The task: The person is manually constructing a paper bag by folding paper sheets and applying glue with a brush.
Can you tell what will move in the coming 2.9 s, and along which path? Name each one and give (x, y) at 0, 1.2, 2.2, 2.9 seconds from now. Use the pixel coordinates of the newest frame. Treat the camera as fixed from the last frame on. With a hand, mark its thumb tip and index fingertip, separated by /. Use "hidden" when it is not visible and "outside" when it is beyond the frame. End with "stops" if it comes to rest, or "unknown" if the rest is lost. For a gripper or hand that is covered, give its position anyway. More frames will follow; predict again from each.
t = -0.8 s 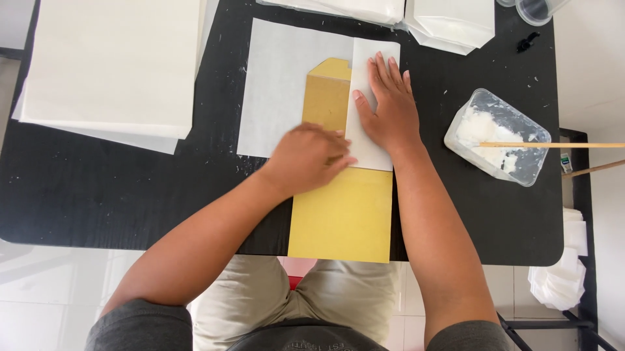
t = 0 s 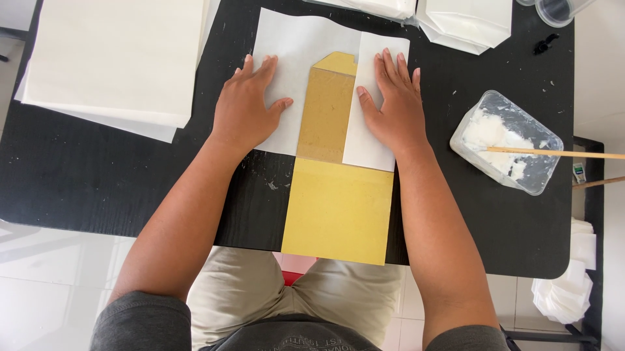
white paper sheet: (327, 88) (327, 90) (354, 95) (353, 93)
left hand: (288, 99)/(273, 57) (272, 64)/(251, 87) (351, 95)/(340, 105) (351, 133)/(358, 102)

